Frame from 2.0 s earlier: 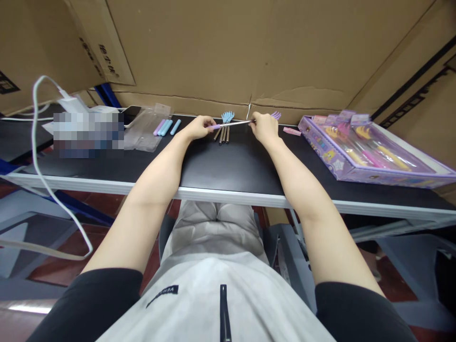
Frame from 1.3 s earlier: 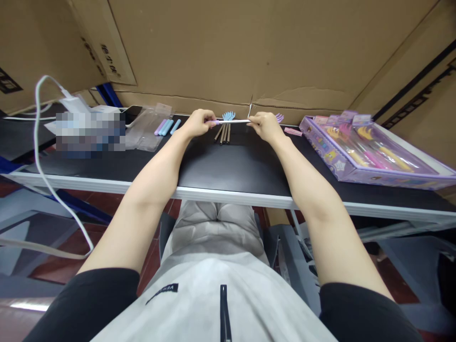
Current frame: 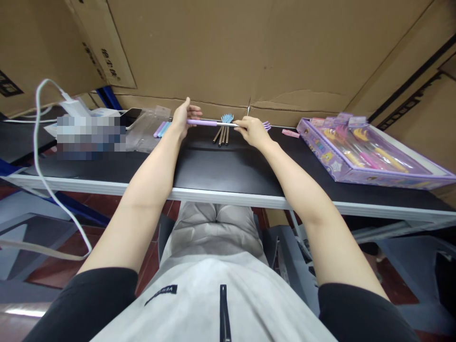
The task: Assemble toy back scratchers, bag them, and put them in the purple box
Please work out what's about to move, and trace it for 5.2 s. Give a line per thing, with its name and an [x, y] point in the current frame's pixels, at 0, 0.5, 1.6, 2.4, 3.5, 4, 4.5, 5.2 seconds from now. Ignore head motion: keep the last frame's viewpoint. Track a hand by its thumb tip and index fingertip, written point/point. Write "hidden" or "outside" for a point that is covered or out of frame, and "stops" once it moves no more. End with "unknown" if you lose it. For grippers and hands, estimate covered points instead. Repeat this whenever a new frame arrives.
purple telescopic back scratcher: [229, 124] [234, 124] [239, 123] [243, 129] [252, 132] [248, 136] stops
left hand: [194, 90]/[200, 111] [210, 92]/[213, 117] [224, 122]/[216, 132] [235, 133]/[219, 137] [208, 127]/[208, 133] [206, 130]/[206, 134] [208, 134]/[208, 136] [207, 134]/[208, 135]
right hand: [235, 128]/[230, 129] [238, 127]/[234, 132] [242, 124]/[238, 126] [248, 128]/[245, 131] [253, 135]/[248, 134] [246, 138]/[243, 135] [257, 138]/[252, 132] [258, 140]/[254, 138]

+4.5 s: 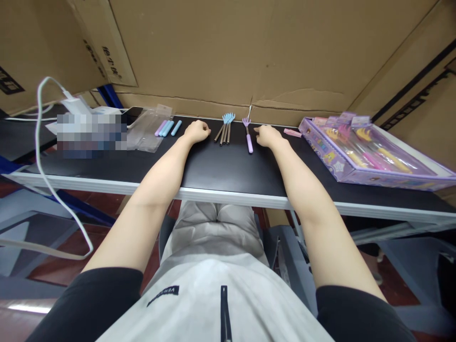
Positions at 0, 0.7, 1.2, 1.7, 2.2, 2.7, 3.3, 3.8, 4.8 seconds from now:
purple telescopic back scratcher: [248, 135] [248, 135] [248, 135] [248, 135] [248, 125] [251, 125] [241, 122] [239, 117] [251, 112]
left hand: [209, 132]/[209, 135] [209, 133]/[209, 134] [209, 134]/[210, 135] [209, 135]/[210, 135] [224, 121]/[228, 119] [230, 130]/[232, 129] [220, 126]/[221, 127] [224, 123]/[223, 126] [211, 119]/[210, 122]
right hand: [259, 137]/[254, 131] [260, 139]/[256, 137] [260, 139]/[256, 138] [251, 137]/[242, 138] [249, 128]/[242, 125] [240, 128]/[232, 116] [251, 121]/[249, 121] [242, 108]/[245, 116] [295, 89]/[288, 106]

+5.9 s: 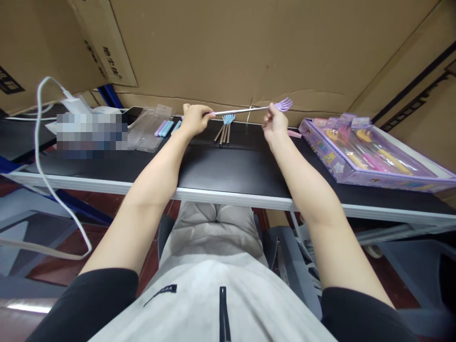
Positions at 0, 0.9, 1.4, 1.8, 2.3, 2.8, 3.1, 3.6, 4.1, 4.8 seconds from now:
purple telescopic back scratcher: [244, 110] [246, 106] [245, 107] [247, 109] [242, 114] [241, 118] [240, 119] [250, 106] [251, 106] [244, 114]
left hand: [211, 116]/[212, 117] [204, 110]/[201, 115] [201, 102]/[192, 115] [195, 111]/[194, 116] [220, 117]/[221, 121] [222, 125]/[222, 128] [218, 127]/[221, 129] [196, 112]/[199, 115] [207, 115]/[207, 117] [232, 126]/[229, 130]
right hand: [275, 88]/[272, 109] [289, 85]/[286, 104] [301, 99]/[302, 109] [308, 103]/[307, 108] [256, 98]/[260, 115] [248, 105]/[254, 115] [245, 109]/[250, 116] [308, 96]/[307, 101] [291, 94]/[291, 103] [245, 99]/[255, 110]

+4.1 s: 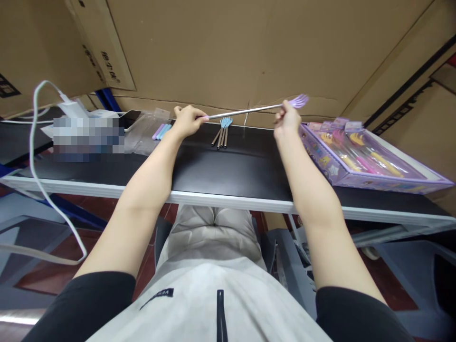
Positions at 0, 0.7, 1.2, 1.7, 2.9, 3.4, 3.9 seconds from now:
purple telescopic back scratcher: [248, 110] [240, 118] [227, 134] [245, 135] [244, 137] [248, 138] [248, 138]
clear plastic bag: hidden hidden hidden hidden [141, 125] [141, 114] [173, 78]
left hand: [204, 118]/[205, 121] [229, 129]/[226, 133] [229, 133]/[227, 143] [229, 145]/[232, 149] [161, 133]/[133, 121] [138, 126]/[129, 104] [176, 88]/[171, 74]
right hand: [287, 99]/[286, 108] [242, 103]/[252, 114] [220, 135]/[223, 139] [242, 139]/[243, 140] [244, 143]/[245, 142] [249, 145]/[248, 144] [244, 145]/[247, 142]

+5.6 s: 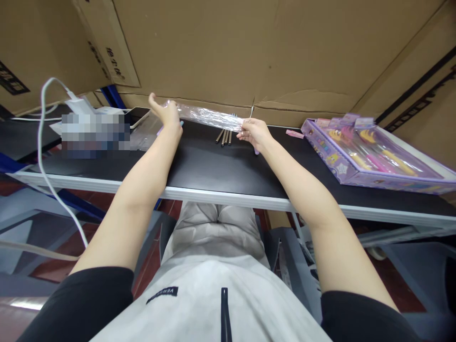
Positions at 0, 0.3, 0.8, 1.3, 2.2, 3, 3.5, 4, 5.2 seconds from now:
purple telescopic back scratcher: [255, 144] [255, 144] [255, 144] [256, 132] [237, 128] [212, 130] [203, 129] [211, 127] [215, 127]
clear plastic bag: [205, 116] [214, 122] [210, 129] [211, 130] [205, 127] [204, 129] [203, 129] [211, 127] [215, 127]
left hand: [178, 104]/[167, 89] [225, 131]/[220, 92] [214, 130]/[221, 130] [207, 129]/[213, 129] [200, 127]/[205, 127] [217, 132]/[221, 131] [218, 132]/[224, 132] [197, 131]/[202, 111] [187, 127]/[193, 119]
right hand: [238, 125]/[238, 123] [236, 124]/[233, 122] [236, 134]/[234, 133] [262, 141]/[264, 135] [252, 129]/[256, 126] [233, 134]/[231, 129] [229, 137]/[232, 137] [238, 128]/[239, 129] [238, 132]/[242, 136]

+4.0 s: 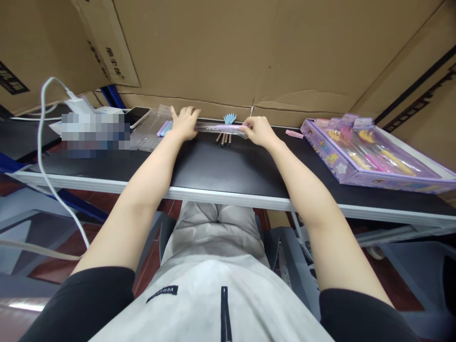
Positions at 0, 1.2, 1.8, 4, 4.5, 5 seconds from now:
purple telescopic back scratcher: [211, 127] [215, 127] [220, 134] [250, 141] stops
clear plastic bag: [211, 127] [215, 127] [220, 134] [252, 143] stops
left hand: [196, 130]/[202, 111] [187, 127]/[193, 119] [197, 125]/[208, 119] [127, 128]/[106, 123] [114, 123]/[100, 121] [161, 91]/[165, 91]
right hand: [237, 128]/[239, 129] [237, 132]/[242, 136] [237, 130]/[240, 133] [250, 144]/[247, 142] stops

